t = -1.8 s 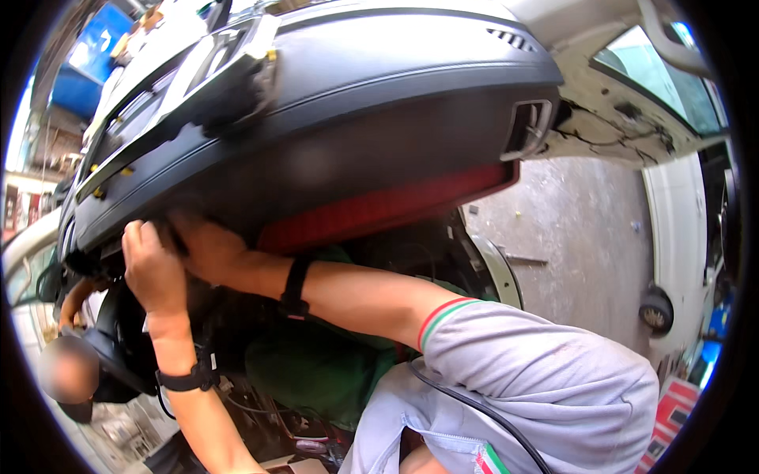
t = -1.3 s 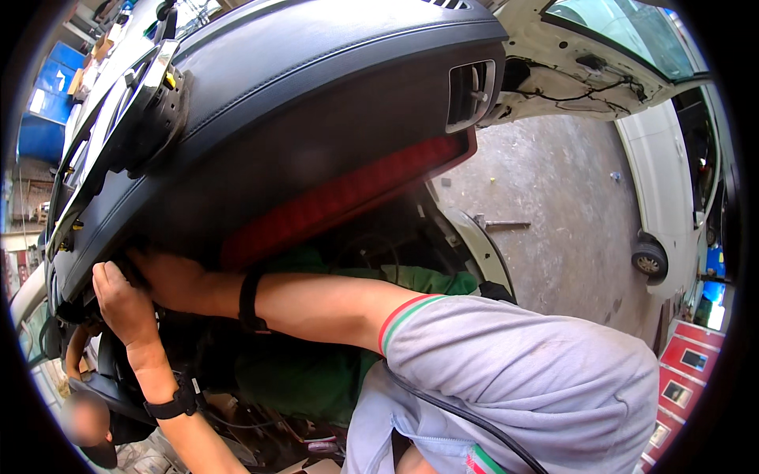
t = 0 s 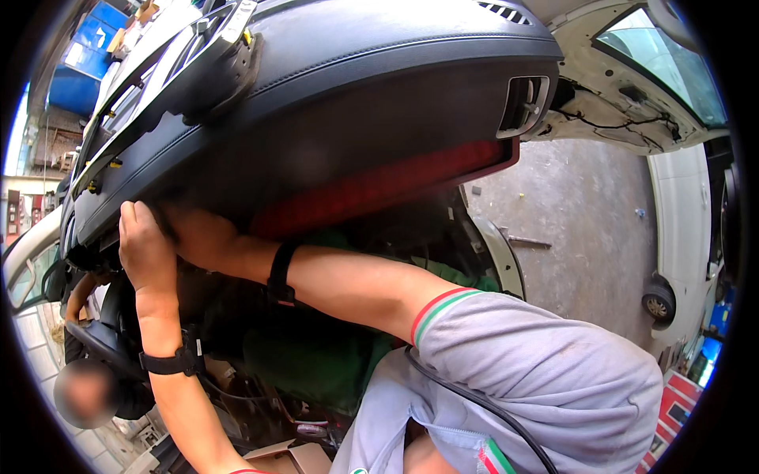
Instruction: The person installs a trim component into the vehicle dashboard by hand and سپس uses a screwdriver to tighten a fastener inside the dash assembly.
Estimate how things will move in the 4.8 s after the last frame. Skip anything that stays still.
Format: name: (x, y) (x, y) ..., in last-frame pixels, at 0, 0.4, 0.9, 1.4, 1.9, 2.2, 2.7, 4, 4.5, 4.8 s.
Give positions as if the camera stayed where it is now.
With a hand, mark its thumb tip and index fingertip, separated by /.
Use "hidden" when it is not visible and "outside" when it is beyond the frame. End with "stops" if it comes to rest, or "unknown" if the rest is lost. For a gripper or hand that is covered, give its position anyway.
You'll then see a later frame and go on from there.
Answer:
left hand: (146, 220)/(142, 212) (153, 221)/(153, 210) (157, 218)/(155, 210) (156, 211)/(147, 213) (152, 216)/(151, 216) (157, 211)/(152, 214) (156, 213)/(154, 211) (146, 214)/(146, 216) (148, 214)/(147, 218) (161, 207)/(152, 211)
right hand: (168, 239)/(164, 200) (170, 233)/(170, 195) (172, 232)/(169, 193) (174, 232)/(168, 191) (175, 232)/(167, 192) (176, 229)/(169, 188) (173, 224)/(170, 188) (168, 228)/(155, 198) (173, 226)/(166, 185) (174, 231)/(169, 184)

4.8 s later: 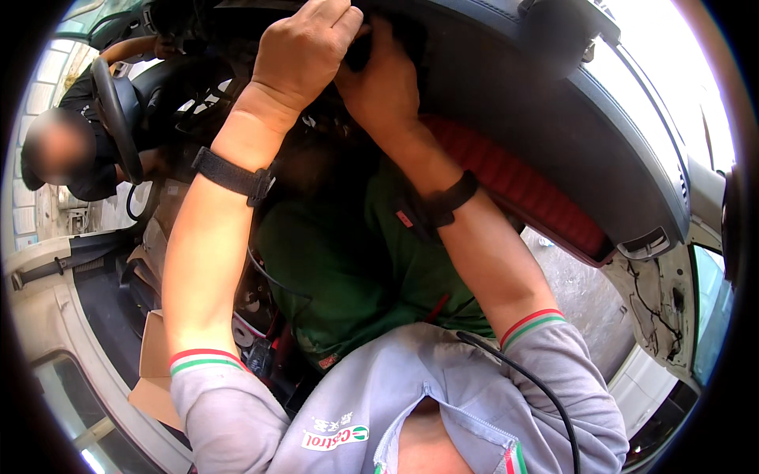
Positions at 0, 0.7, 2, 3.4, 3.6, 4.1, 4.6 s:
left hand: (358, 24)/(350, 18) (352, 27)/(345, 16) (349, 34)/(348, 17) (323, 322)/(285, 305) (321, 325)/(283, 319) (319, 334)/(338, 323) (361, 336)/(334, 318)
right hand: (333, 57)/(372, 17) (337, 56)/(375, 14) (344, 58)/(376, 16) (476, 272)/(483, 244) (487, 260)/(486, 246) (495, 259)/(496, 251) (492, 260)/(500, 237)

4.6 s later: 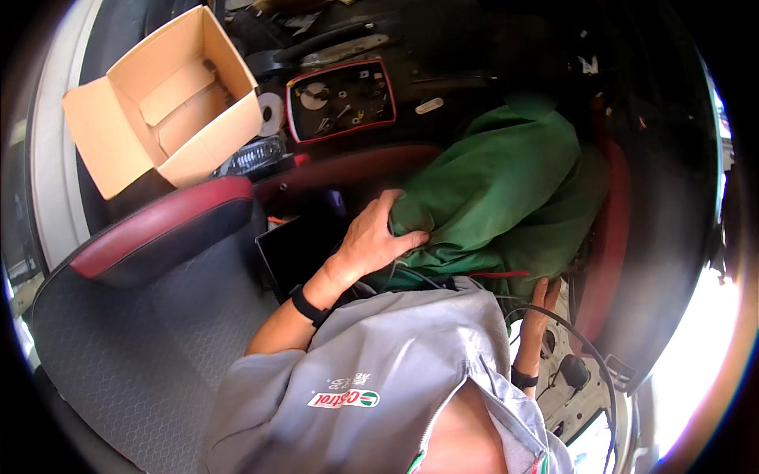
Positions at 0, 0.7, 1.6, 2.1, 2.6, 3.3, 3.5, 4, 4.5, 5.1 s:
black touchscreen head unit: (296, 252) (296, 252) (296, 252) (296, 252) (297, 261) (274, 282) (276, 284) (280, 271) (282, 273) (289, 289)
left hand: (418, 236)/(403, 194) (352, 230)/(354, 219) (390, 236)/(377, 205) (301, 293)/(277, 293) (302, 285)/(278, 264) (291, 295)/(269, 301) (303, 291)/(276, 291) (307, 286)/(278, 284) (304, 286)/(275, 287) (306, 257)/(271, 226)
right hand: (545, 278)/(552, 268) (512, 289)/(521, 286) (571, 254)/(572, 245) (359, 223)/(335, 192) (375, 266)/(386, 256) (339, 267)/(338, 258) (349, 266)/(350, 261) (341, 261)/(346, 254) (340, 252)/(332, 242) (418, 130)/(421, 129)

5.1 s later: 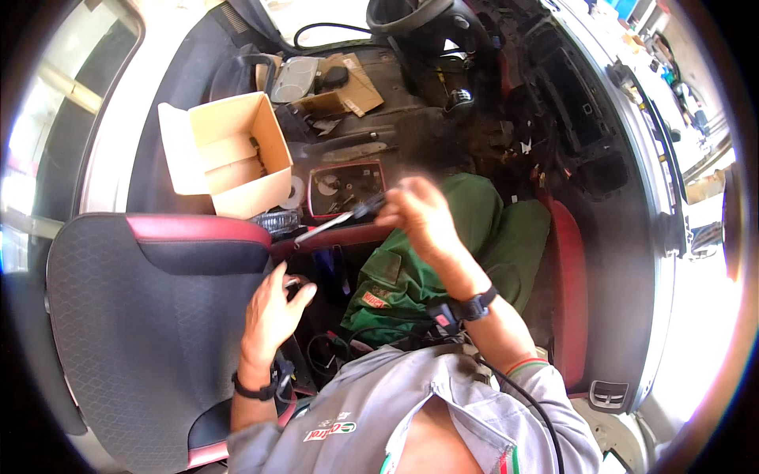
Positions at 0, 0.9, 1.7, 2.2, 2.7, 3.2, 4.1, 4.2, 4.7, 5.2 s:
black screwdriver handle: (372, 206) (479, 243) (490, 255) (502, 254) (493, 252) (490, 252) (541, 144) (547, 140) stops
metal screwdriver shaft: (323, 228) (329, 131) (440, 209) (475, 215) (477, 234) (483, 241) (577, 144) stops
left hand: (309, 290)/(285, 266) (292, 103)/(324, 118) (467, 236)/(472, 228) (468, 204)/(460, 190) (475, 218)/(447, 215) (483, 225)/(463, 219) (546, 149)/(552, 137) (552, 146)/(557, 135) stops
right hand: (390, 194)/(393, 196) (487, 251)/(466, 245) (494, 261)/(487, 243) (506, 260)/(495, 250) (487, 264)/(493, 243) (498, 255)/(482, 246) (595, 157)/(585, 149) stops

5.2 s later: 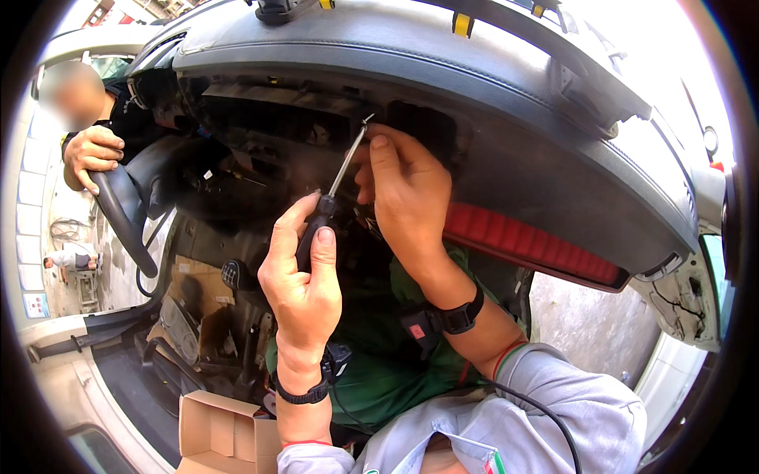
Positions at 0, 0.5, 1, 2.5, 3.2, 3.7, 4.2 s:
black screwdriver handle: (315, 230) (308, 227) (302, 229) (300, 225) (306, 221) (303, 218) (296, 222)
left hand: (325, 227)/(314, 199) (319, 224)/(308, 197) (312, 226)/(303, 198) (298, 223)/(303, 202) (304, 221)/(305, 199) (307, 219)/(302, 195) (311, 214)/(297, 183)
right hand: (379, 136)/(365, 131) (378, 136)/(365, 131) (375, 136)/(362, 131) (366, 139)/(358, 132) (367, 139)/(358, 134) (367, 139)/(358, 135) (346, 147)/(336, 156)

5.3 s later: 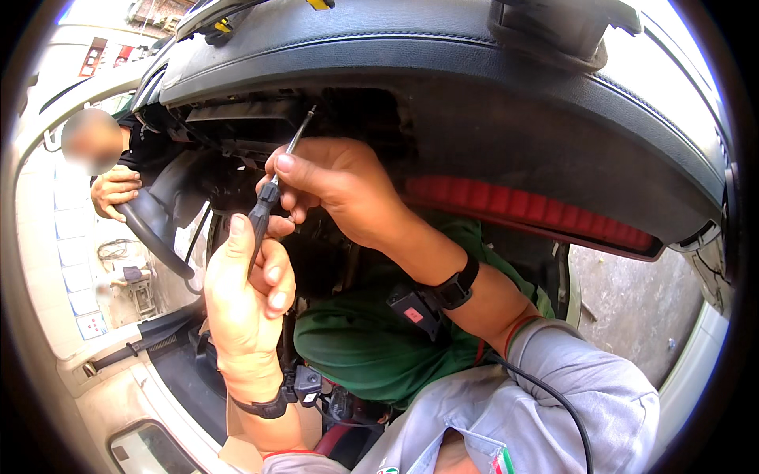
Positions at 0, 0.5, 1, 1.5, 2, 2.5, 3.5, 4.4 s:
black screwdriver handle: (260, 219) (267, 214) (259, 213) (249, 222) (260, 224) (251, 227) (280, 226) (401, 216)
metal screwdriver shaft: (295, 141) (297, 143) (292, 144) (290, 142) (293, 143) (291, 139) (297, 155) (361, 178)
left hand: (235, 219)/(282, 228) (261, 221)/(272, 207) (260, 232)/(259, 222) (258, 220)/(250, 210) (265, 220)/(243, 212) (266, 223)/(240, 212) (287, 279)/(236, 256) (328, 377)/(321, 375)
right hand: (280, 157)/(270, 176) (286, 152)/(271, 162) (288, 141)/(272, 156) (264, 174)/(257, 190) (261, 203)/(247, 186) (264, 199)/(251, 183) (296, 166)/(274, 176) (381, 194)/(365, 184)

